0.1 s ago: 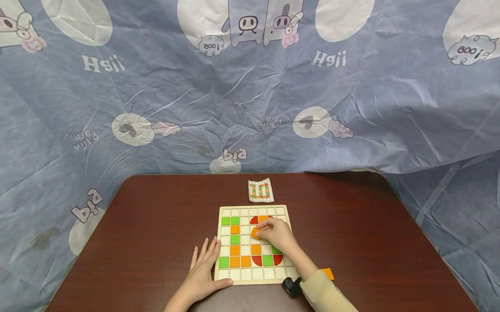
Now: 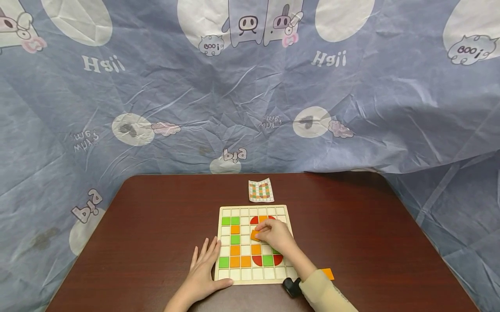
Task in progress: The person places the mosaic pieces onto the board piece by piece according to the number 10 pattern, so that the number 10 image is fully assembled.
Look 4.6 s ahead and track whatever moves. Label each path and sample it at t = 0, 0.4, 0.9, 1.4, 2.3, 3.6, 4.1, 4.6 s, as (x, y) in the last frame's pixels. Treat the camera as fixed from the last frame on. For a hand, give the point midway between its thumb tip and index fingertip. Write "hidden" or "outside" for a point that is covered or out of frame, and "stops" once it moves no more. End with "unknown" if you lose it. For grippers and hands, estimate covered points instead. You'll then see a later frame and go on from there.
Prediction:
orange square mosaic tile: (327, 274) (327, 274) (327, 274) (327, 274) (327, 274) (324, 272) (303, 248) (273, 226)
right hand: (261, 234) (260, 237) (260, 238) (262, 236) (321, 250) (327, 275) (309, 247) (278, 223)

